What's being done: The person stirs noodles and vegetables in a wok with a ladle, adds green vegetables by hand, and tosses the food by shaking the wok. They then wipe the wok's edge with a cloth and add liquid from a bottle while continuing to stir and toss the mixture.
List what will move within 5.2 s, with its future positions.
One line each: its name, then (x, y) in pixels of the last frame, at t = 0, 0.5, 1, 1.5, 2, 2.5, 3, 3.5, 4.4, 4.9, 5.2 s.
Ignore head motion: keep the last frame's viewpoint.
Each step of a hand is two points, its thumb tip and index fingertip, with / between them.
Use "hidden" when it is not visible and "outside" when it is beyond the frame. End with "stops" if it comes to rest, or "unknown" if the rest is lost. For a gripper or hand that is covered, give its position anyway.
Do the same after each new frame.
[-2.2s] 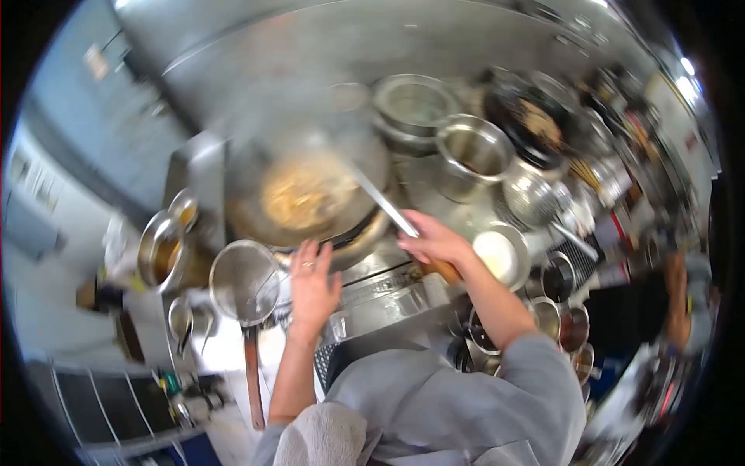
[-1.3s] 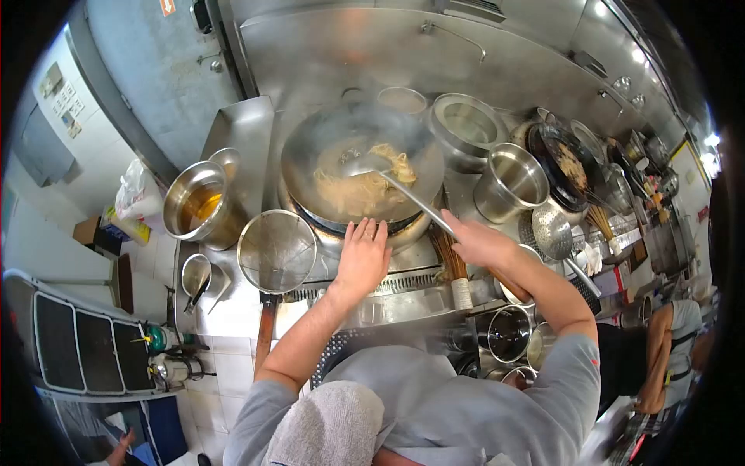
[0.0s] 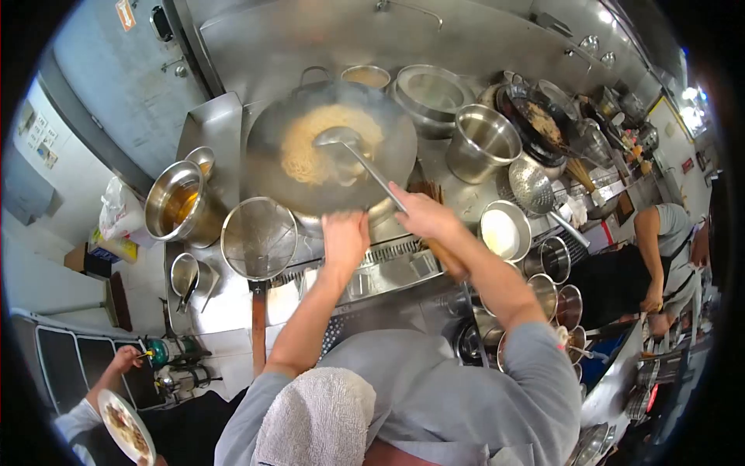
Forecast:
large black wok: (332, 149) (330, 147) (329, 142) (332, 143) (332, 143) (336, 146) (331, 169) (333, 153) (332, 152) (333, 150) (335, 157)
steel ladle with wooden handle: (388, 190) (390, 195) (405, 195) (387, 159) (412, 197) (403, 209) (382, 182) (396, 209) (424, 218) (392, 197) (410, 206)
white folded cloth: (312, 280) (312, 280) (312, 280) (318, 264) (317, 272) (315, 282) (314, 293) (314, 293) (314, 293) hidden hidden
stir-fried noodles with vegetables: (329, 144) (337, 148) (336, 148) (326, 152) (351, 149) (354, 143) (322, 120) (331, 160) (331, 159) (339, 148) (330, 144)
left hand: (366, 218)/(362, 224) (362, 207)/(354, 216) (358, 196)/(352, 203) (333, 279)/(333, 272) (354, 246)/(356, 235) (365, 204)/(358, 211) (368, 250)/(363, 255) (358, 210)/(351, 216) (353, 201)/(345, 208) (367, 215)/(359, 225) (367, 225)/(357, 234)
right hand: (398, 218)/(393, 185) (402, 223)/(396, 189) (400, 227)/(411, 194) (384, 179)/(387, 155) (445, 220)/(418, 186) (414, 234)/(407, 198) (387, 212)/(387, 174) (403, 235)/(404, 233) (443, 254)/(443, 253) (402, 226)/(400, 224) (421, 245)/(422, 242)

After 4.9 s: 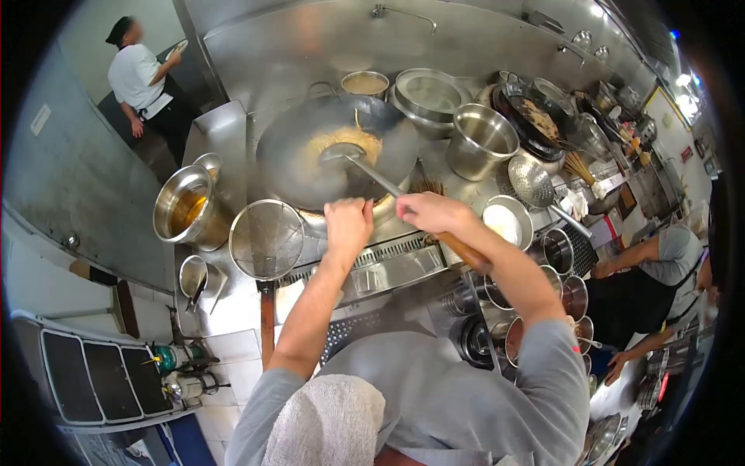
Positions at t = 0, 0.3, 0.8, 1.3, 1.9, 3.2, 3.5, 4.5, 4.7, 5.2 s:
steel ladle with wooden handle: (396, 192) (413, 198) (378, 156) (379, 172) (435, 200) (435, 200) (396, 176) (297, 212) (294, 210) (339, 128)
handful of green vegetables: hidden hidden hidden hidden (547, 436) (547, 436) (517, 375) (338, 118) (343, 112) (334, 152)
stir-fried noodles with vegetables: (343, 148) (334, 144) (335, 151) (335, 155) stops
left hand: (372, 209)/(364, 220) (372, 219)/(363, 228) (358, 207)/(353, 194) (335, 289)/(333, 280) (425, 329)/(428, 323) (467, 313)/(469, 297) (425, 185)/(430, 190) (330, 306)/(318, 300) (330, 299)/(318, 292) (372, 217)/(355, 206)
right hand: (405, 218)/(404, 216) (425, 234)/(426, 232) (370, 163)/(371, 162) (380, 191)/(378, 189) (548, 396)/(550, 391) (551, 429)/(554, 427) (587, 400)/(590, 393) (332, 116)/(331, 114) (334, 102)/(332, 102) (351, 186)/(337, 161)

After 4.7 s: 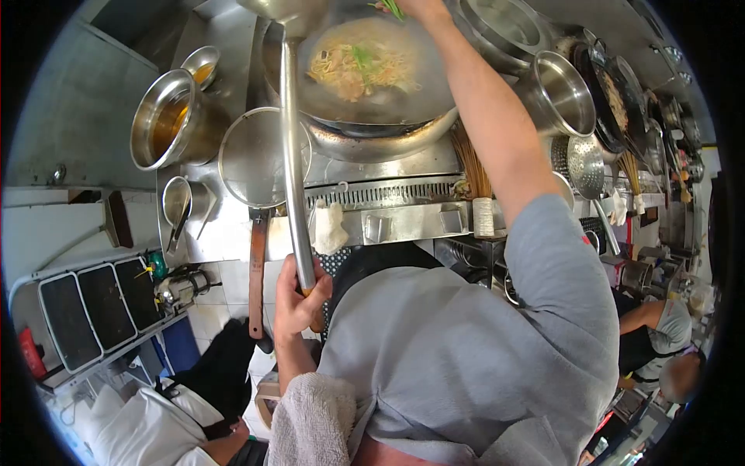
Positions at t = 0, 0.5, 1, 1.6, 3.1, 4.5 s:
large black wok: (359, 61) (359, 61) (359, 61) (359, 61) (375, 80) (366, 96)
steel ladle with wooden handle: (292, 157) (388, 52) (500, 132) (456, 110) (465, 142) (464, 147)
white folded cloth: (329, 228) (326, 227) (323, 226) (324, 200) (369, 193) (370, 202)
handful of green vegetables: (390, 9) (366, 61) (366, 61) (366, 61) hidden hidden
stir-fried noodles with vegetables: (362, 65) (362, 65) (362, 65) (362, 65) (379, 16) (362, 57)
left hand: (330, 279)/(315, 266) (409, 195)/(386, 171) (341, 240)/(310, 220) (311, 187)/(339, 179) (368, 172)/(380, 171) (366, 182)/(379, 180)
right hand: outside (388, 160)/(371, 102) (506, 177)/(498, 154) (451, 143)/(446, 128) (470, 176)/(468, 130) (461, 171)/(462, 122)

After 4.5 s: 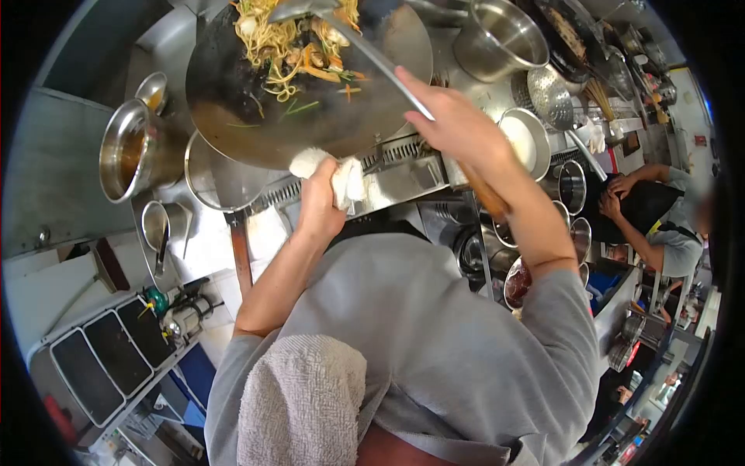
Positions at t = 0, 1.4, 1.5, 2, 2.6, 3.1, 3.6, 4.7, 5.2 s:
large black wok: (309, 76) (307, 46) (311, 46) (311, 54) (294, 31) (294, 31) (294, 31) (312, 64) (304, 42)
steel ladle with wooden handle: (402, 87) (423, 121) (410, 102) (384, 77) (409, 115) (379, 69) (377, 94) (419, 110) (417, 85)
white folded cloth: (334, 175) (311, 123) (323, 128) (330, 163) (305, 170) (279, 225) (303, 180) (319, 154) (304, 113)
stir-fried noodles with vegetables: (297, 41) (308, 50) (308, 40) (297, 21) (291, 43) (291, 43) (293, 47) (310, 50) (298, 41)
left hand: (324, 155)/(337, 150) (300, 96)/(315, 96) (312, 108)/(323, 107) (328, 148)/(337, 144) (298, 147)/(322, 144) (278, 216)/(301, 203) (295, 158)/(319, 161) (307, 132)/(321, 129) (297, 91)/(309, 89)
right hand: (411, 116)/(399, 69) (461, 166)/(437, 115) (426, 133)/(409, 88) (401, 112)/(391, 67) (408, 160)/(420, 120) (371, 92)/(369, 64) (396, 118)/(361, 72) (427, 150)/(420, 92) (434, 132)/(432, 91)

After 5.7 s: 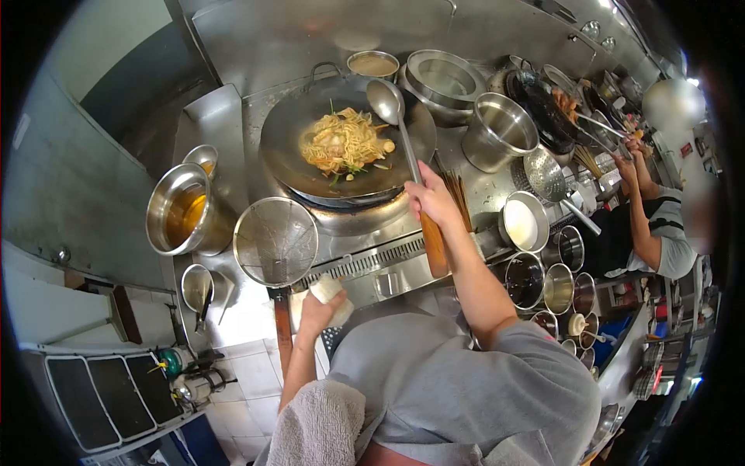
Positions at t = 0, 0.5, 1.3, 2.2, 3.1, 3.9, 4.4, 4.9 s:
steel ladle with wooden handle: (414, 169) (405, 152) (403, 180) (403, 180) (414, 202) (429, 175) (409, 164) (406, 166)
white folded cloth: (332, 298) (349, 294) (339, 289) (348, 296) stops
squeeze bottle of dark sauce: hidden hidden (591, 410) (518, 326) (320, 143) (294, 124) (279, 240) (274, 267)
left hand: (343, 294)/(335, 286) (361, 296)/(337, 277) (346, 283)/(316, 256) (521, 364)/(530, 315) (292, 162)/(297, 125) (298, 151)/(266, 124) (309, 251)/(272, 228) (305, 273)/(270, 251)
right hand: (405, 185)/(406, 163) (417, 183)/(405, 141) (550, 373)/(556, 366) (516, 363)/(591, 316) (416, 235)/(408, 210) (438, 202)/(431, 194) (422, 195)/(412, 180) (418, 172)/(417, 172)

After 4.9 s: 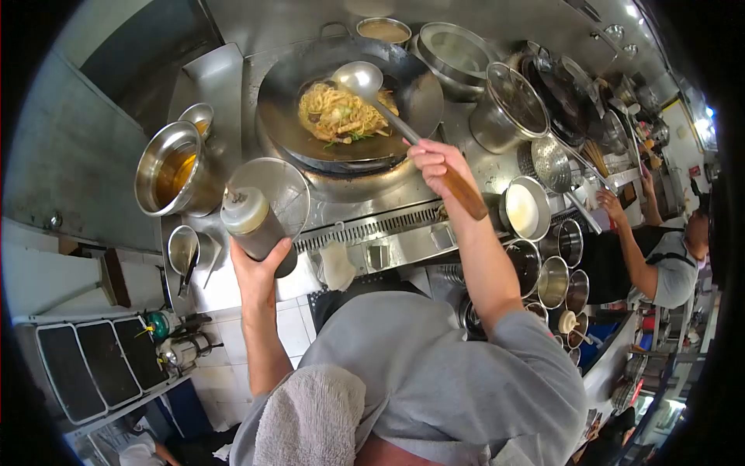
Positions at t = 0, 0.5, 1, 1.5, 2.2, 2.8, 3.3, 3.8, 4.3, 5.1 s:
steel ladle with wooden handle: (409, 135) (430, 127) (429, 171) (436, 154) (436, 154) (436, 154) (436, 154) (436, 154) (436, 154) (399, 132)
white folded cloth: (336, 264) (336, 264) (336, 264) (336, 264) (336, 264) (336, 264) (327, 256) (364, 275) (420, 318) (315, 325)
squeeze bottle of dark sauce: (258, 231) (257, 234) (357, 272) (576, 400) (555, 400) (555, 400) (555, 400) (555, 400) (555, 400) hidden
left hand: (290, 239)/(255, 214) (287, 245)/(255, 219) (386, 309)/(369, 253) (518, 415)/(557, 389) (455, 369)/(471, 348) (425, 312)/(439, 288) (333, 257)/(305, 236) (394, 281)/(386, 280) (435, 314)/(448, 317) (299, 335)/(326, 300)
right hand: (420, 141)/(420, 141) (434, 169)/(433, 134) (453, 230)/(454, 196) (562, 412)/(587, 408) (530, 462)/outside (503, 456)/(516, 459) (540, 349)/(550, 346) outside outside (426, 167)/(429, 128)

